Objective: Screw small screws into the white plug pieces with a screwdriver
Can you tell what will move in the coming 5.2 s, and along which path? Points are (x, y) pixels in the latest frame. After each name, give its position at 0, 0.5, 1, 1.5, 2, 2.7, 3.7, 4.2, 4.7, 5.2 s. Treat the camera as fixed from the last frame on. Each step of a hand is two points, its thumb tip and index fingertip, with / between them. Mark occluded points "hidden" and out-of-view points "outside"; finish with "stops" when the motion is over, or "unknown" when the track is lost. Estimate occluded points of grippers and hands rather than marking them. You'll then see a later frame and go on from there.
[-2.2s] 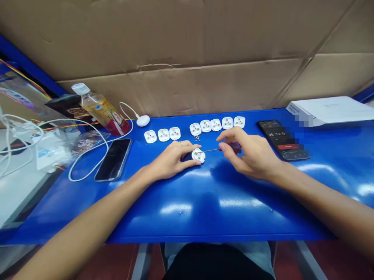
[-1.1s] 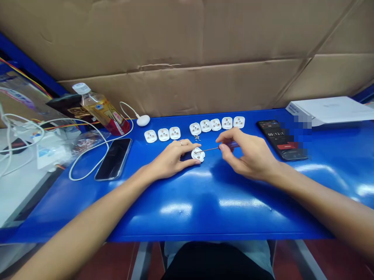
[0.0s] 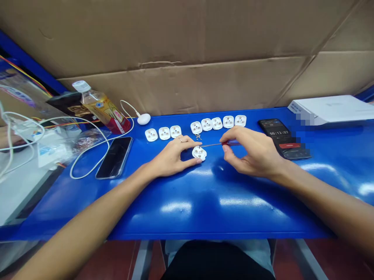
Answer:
red-handled screwdriver: (221, 144) (219, 137) (222, 134) (223, 149) stops
left hand: (203, 162)/(205, 145) (196, 141)/(204, 142) (198, 141)/(204, 137) (203, 163)/(204, 145) stops
right hand: (226, 146)/(221, 145) (221, 141)/(217, 139) (227, 137)/(223, 134) (226, 149)/(226, 151) (220, 148)/(223, 152) (221, 148)/(220, 150) (221, 153)/(214, 145) (220, 150)/(217, 146) (225, 151)/(217, 146) (221, 153)/(215, 143)

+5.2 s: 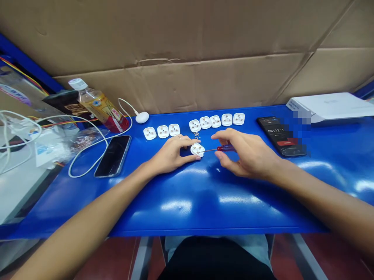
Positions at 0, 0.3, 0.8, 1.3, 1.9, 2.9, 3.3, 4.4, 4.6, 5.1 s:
red-handled screwdriver: (219, 149) (218, 148) (217, 149) (217, 149) (217, 134) (221, 130) (218, 134) (223, 140) (221, 142) (217, 145)
white plug piece: (198, 150) (197, 150) (197, 150) (197, 151) (199, 151) (194, 143) (185, 127) stops
white plug piece: (195, 125) (195, 125) (195, 125) (195, 125) (195, 125) (195, 125) (195, 125) (192, 130) (191, 147) (191, 151)
left hand: (202, 158)/(204, 144) (202, 159)/(204, 144) (202, 158)/(204, 144) (202, 159)/(204, 144) (198, 144)/(202, 140) (198, 139)/(195, 141) (189, 122)/(189, 123) (194, 123)/(193, 123) (192, 142)/(193, 141) (195, 161)/(197, 142)
right hand: (219, 151)/(213, 140) (221, 152)/(213, 143) (218, 148)/(216, 144) (219, 150)/(214, 146) (220, 136)/(217, 133) (224, 132)/(220, 130) (221, 137)/(217, 135) (225, 136)/(219, 135) (225, 140)/(220, 140) (222, 146)/(216, 146)

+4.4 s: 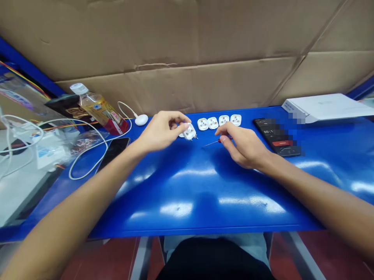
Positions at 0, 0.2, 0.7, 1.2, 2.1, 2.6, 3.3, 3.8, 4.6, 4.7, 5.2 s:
red-handled screwdriver: (220, 141) (218, 143) (214, 146) stops
white plug piece: (189, 131) (188, 148) (189, 152) (192, 153) stops
left hand: (191, 125)/(191, 125) (190, 143)/(191, 142) (192, 161)/(194, 143) (197, 159)/(195, 146) stops
right hand: (221, 138)/(216, 137) (221, 141)/(217, 141) (218, 146)/(213, 147) (210, 145)/(224, 150) (209, 149)/(216, 145) (216, 143)/(212, 138) (216, 146)/(212, 137) (219, 146)/(214, 143) (219, 149)/(212, 145) (217, 150)/(212, 142) (216, 146)/(214, 142)

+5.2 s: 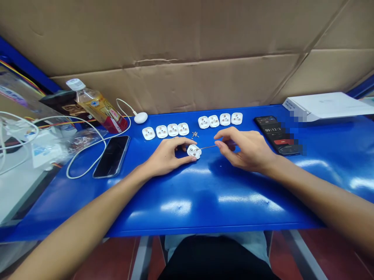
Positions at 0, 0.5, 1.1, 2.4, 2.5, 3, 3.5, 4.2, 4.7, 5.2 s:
red-handled screwdriver: (216, 145) (219, 146) (213, 137) (210, 147) (210, 147) (212, 146) stops
left hand: (198, 159)/(198, 145) (197, 159)/(198, 145) (191, 139)/(199, 138) (195, 156)/(196, 143) (195, 156)/(196, 143) (195, 157)/(193, 144) (198, 158)/(196, 145) (197, 157)/(195, 145) stops
right hand: (218, 145)/(216, 141) (220, 145)/(211, 144) (215, 142)/(208, 139) (216, 153)/(210, 150) (216, 153)/(210, 150) (211, 144)/(220, 148) (211, 145)/(223, 150) (214, 144)/(213, 138) (219, 146)/(214, 142) (219, 148)/(210, 142)

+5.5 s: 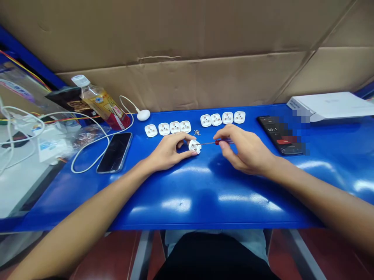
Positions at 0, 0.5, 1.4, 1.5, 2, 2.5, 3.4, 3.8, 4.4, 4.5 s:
red-handled screwdriver: (216, 142) (216, 140) (217, 141) (217, 141) (215, 141) (218, 137) (218, 132) (217, 131) (222, 144) (220, 146)
left hand: (199, 153)/(196, 142) (198, 153)/(197, 142) (199, 155)/(197, 143) (199, 155)/(197, 143) (199, 155)/(197, 143) (199, 153)/(198, 141) (196, 144)/(202, 138) (198, 142)/(203, 136) (198, 155)/(199, 139) (198, 155)/(199, 140)
right hand: (221, 143)/(214, 141) (219, 143)/(216, 137) (222, 145)/(218, 138) (219, 145)/(217, 137) (216, 143)/(217, 137) (221, 140)/(220, 137) (221, 134)/(216, 129) (221, 134)/(216, 129) (226, 143)/(220, 146) (224, 145)/(219, 147)

